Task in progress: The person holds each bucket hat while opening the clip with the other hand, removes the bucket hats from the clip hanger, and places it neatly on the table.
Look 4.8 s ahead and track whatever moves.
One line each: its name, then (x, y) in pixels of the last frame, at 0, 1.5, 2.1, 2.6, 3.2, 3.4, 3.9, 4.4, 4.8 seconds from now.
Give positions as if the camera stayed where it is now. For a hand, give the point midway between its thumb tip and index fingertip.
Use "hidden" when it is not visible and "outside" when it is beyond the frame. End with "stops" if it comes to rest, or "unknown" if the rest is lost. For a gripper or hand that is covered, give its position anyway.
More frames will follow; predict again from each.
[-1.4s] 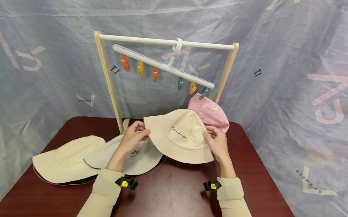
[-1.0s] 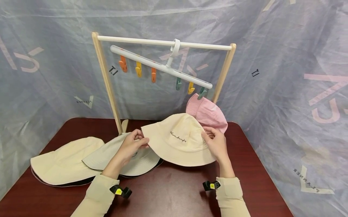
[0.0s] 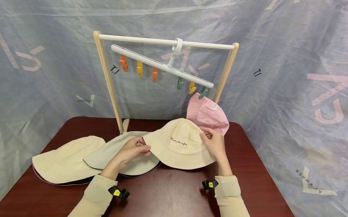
beige bucket hat with cursive lettering: (180, 144) (179, 153) stops
left hand: (148, 148) (149, 157) (149, 158) (149, 155) (148, 149) stops
right hand: (201, 131) (199, 137) (199, 139) (198, 140) (198, 141) stops

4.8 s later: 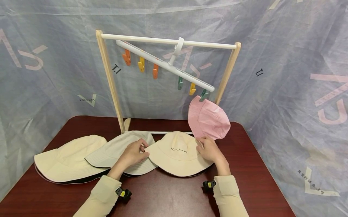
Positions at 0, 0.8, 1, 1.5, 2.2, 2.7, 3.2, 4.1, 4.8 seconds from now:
left hand: (147, 151) (147, 145) (147, 142) (148, 138) (156, 128) (168, 118) (178, 111) (188, 105) (193, 104)
right hand: (198, 142) (202, 134) (203, 132) (206, 128) (208, 124) (209, 121) (210, 111) (212, 99) (212, 96)

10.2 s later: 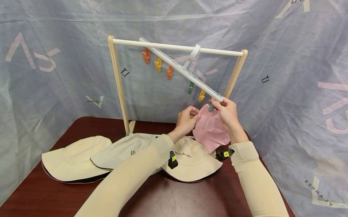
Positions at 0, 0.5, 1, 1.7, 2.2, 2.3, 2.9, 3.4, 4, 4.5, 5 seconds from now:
left hand: (201, 113) (200, 114) (199, 115) (197, 116) (196, 117) (195, 117) (192, 119) stops

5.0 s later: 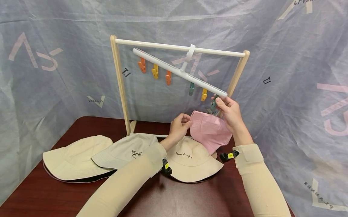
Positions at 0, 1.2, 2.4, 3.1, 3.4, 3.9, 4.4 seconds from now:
right hand: (216, 96) (219, 97) (229, 108) (239, 123) (239, 127) (236, 131) (232, 135)

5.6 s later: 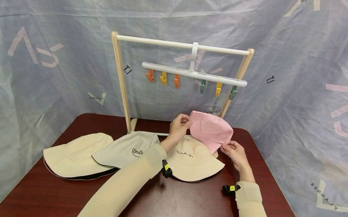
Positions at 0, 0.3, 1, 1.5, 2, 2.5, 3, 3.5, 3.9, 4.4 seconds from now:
pink bucket hat: (210, 130) (211, 130) (216, 130) (220, 131) (224, 134) (231, 138) (236, 144) (239, 150) (239, 153) (237, 156)
left hand: (192, 120) (192, 120) (193, 118) (195, 123) (198, 129) (204, 138) (211, 148) (217, 156) (216, 160) (216, 163)
right hand: (225, 143) (226, 143) (234, 137) (243, 134) (248, 135) (254, 134) (257, 135) (256, 139) (252, 142) (250, 144)

